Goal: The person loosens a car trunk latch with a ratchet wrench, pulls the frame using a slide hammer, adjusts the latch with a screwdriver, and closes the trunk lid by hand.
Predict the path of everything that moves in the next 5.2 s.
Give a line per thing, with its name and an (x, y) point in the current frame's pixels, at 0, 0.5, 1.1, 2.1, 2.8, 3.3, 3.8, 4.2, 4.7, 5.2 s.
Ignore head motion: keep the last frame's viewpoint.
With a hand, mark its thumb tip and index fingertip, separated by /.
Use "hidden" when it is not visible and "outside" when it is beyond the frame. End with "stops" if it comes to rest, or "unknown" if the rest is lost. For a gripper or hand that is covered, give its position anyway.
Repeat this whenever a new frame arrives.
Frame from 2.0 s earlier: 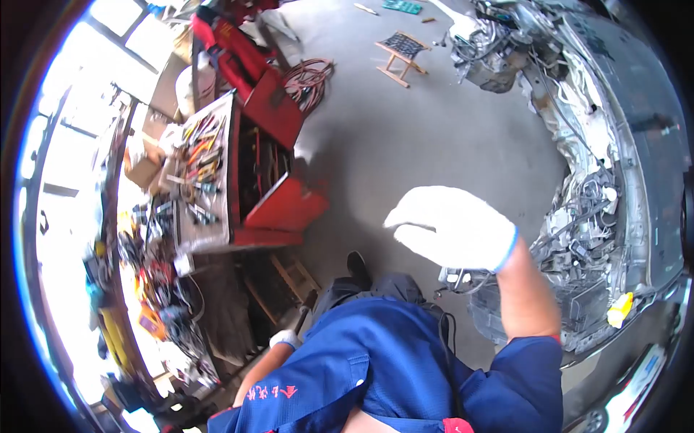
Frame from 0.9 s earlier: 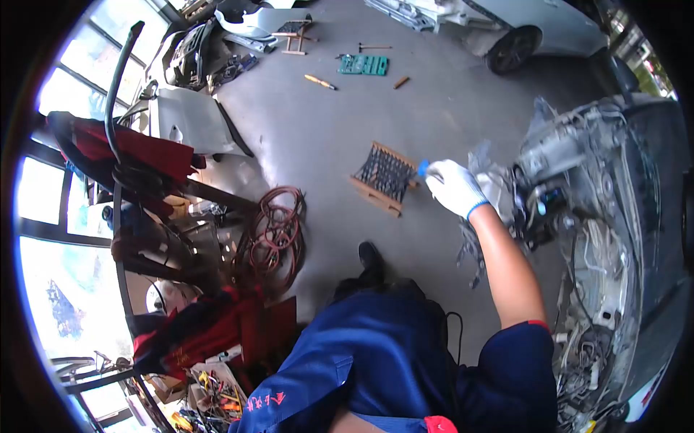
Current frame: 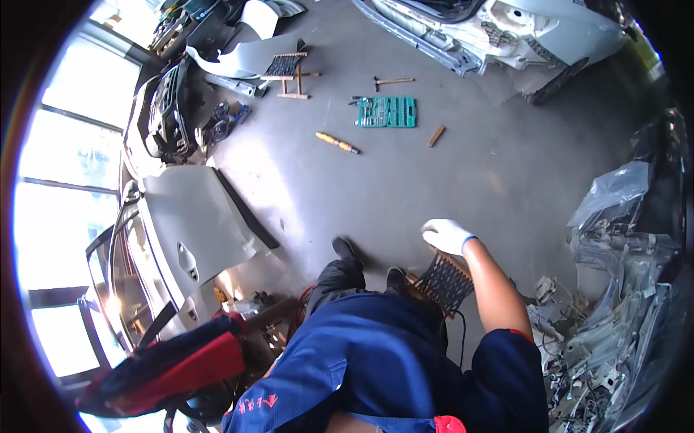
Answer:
metal slide hammer: hidden hidden (282, 44) outside outside outside outside outside outside outside
left hand: (297, 356)/(293, 358) (266, 205)/(264, 212) (260, 46)/(263, 46) outside outside outside outside outside outside outside
right hand: (429, 234)/(428, 229) (459, 222)/(457, 226) (412, 18)/(412, 21) outside outside outside outside outside outside outside

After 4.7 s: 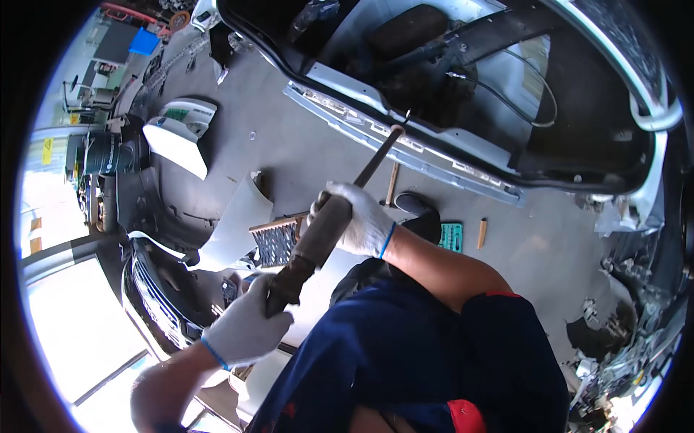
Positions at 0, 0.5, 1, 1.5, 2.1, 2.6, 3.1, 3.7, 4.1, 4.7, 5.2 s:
metal slide hammer: (345, 204) (360, 186) (378, 179) (366, 203) (361, 183) (281, 273) (367, 225) (375, 203) (371, 212) (372, 219) (359, 207)
left hand: (287, 317)/(277, 288) (312, 312)/(286, 304) (328, 319)/(306, 318) (322, 321)/(299, 326) (296, 312)/(286, 309) (239, 402)/(236, 399) (336, 340)/(319, 333) (344, 325)/(328, 323) (343, 329)/(326, 326) (343, 330)/(322, 328) (315, 319)/(300, 318)
right hand: (330, 183)/(326, 194) (337, 177)/(332, 193) (367, 159)/(353, 160) (397, 112)/(389, 118) (352, 159)/(341, 164) (260, 262)/(257, 274) (343, 227)/(342, 235) (349, 203)/(346, 213) (348, 210)/(345, 220) (352, 213)/(348, 225) (344, 195)/(338, 204)

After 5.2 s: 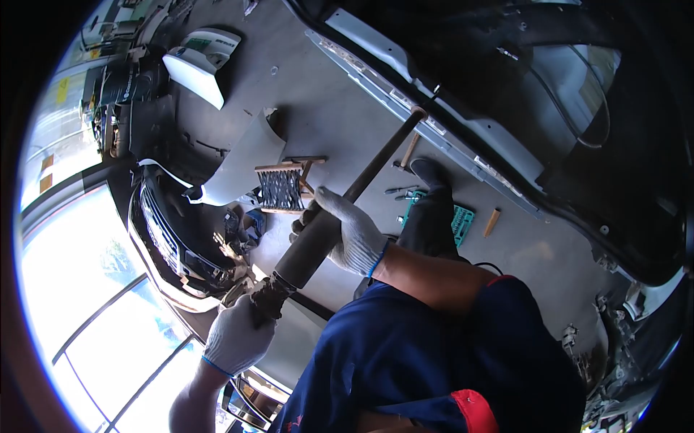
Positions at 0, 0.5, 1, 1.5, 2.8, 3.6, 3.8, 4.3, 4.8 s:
metal slide hammer: (338, 208) (327, 219) (347, 230) (350, 212) (357, 207) (335, 201) (333, 193) (325, 202) (340, 177)
left hand: (271, 319)/(259, 311) (252, 321)/(249, 316) (286, 333)/(277, 325) (288, 329)/(276, 322) (302, 331)/(287, 319) (261, 315)/(254, 310) (252, 310)/(245, 304) (248, 308)/(242, 305) (245, 298)/(233, 279)
right hand: (321, 194)/(314, 202) (305, 200)/(301, 203) (320, 225)/(319, 226) (326, 202)/(321, 203) (334, 196)/(327, 203) (316, 189)/(311, 191) (311, 177)/(305, 181) (318, 176)/(309, 182) (329, 149)/(324, 154)

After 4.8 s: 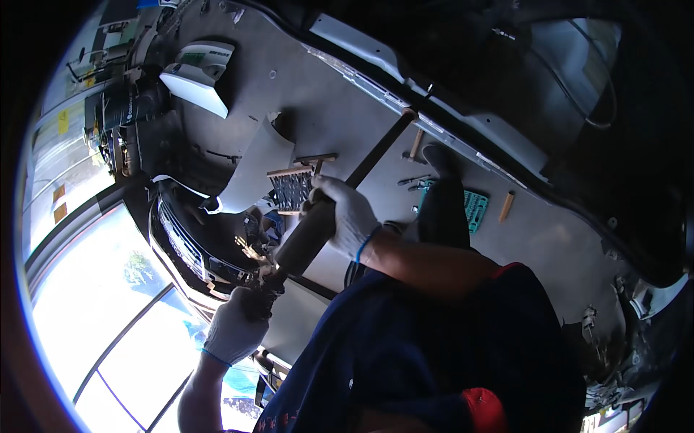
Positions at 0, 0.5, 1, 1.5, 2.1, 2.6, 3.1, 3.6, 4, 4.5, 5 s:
metal slide hammer: (337, 199) (326, 204) (319, 214) (322, 219) (326, 216) (334, 205) (406, 158) (425, 230) (419, 202) (413, 168) (414, 164)
left hand: (264, 315)/(252, 299) (252, 309)/(244, 291) (253, 305)/(248, 288) (257, 310)/(254, 299) (261, 310)/(257, 306) (263, 306)/(260, 298) (297, 169)/(310, 154) (446, 84)/(432, 83) (436, 77)/(437, 71) (437, 82)/(438, 76) (433, 81)/(433, 77)
right hand: (323, 173)/(320, 178) (304, 196)/(298, 202) (351, 147)/(346, 154) (374, 122)/(371, 130) (360, 139)/(354, 147) (309, 202)/(306, 208) (383, 131)/(376, 129) (419, 198)/(413, 194) (407, 189)/(402, 189) (406, 171)/(406, 172) (422, 186)/(422, 190)

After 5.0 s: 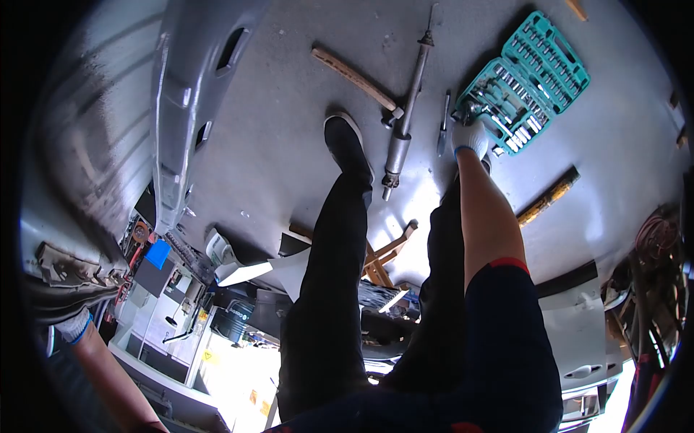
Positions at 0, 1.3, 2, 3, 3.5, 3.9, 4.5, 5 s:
chrome ratchet wrench: (460, 117) (45, 178) (56, 190) (55, 169) (51, 179) (46, 185) hidden hidden
left hand: (45, 226)/(51, 203) (39, 235)/(36, 221) (41, 217)/(40, 190) unknown

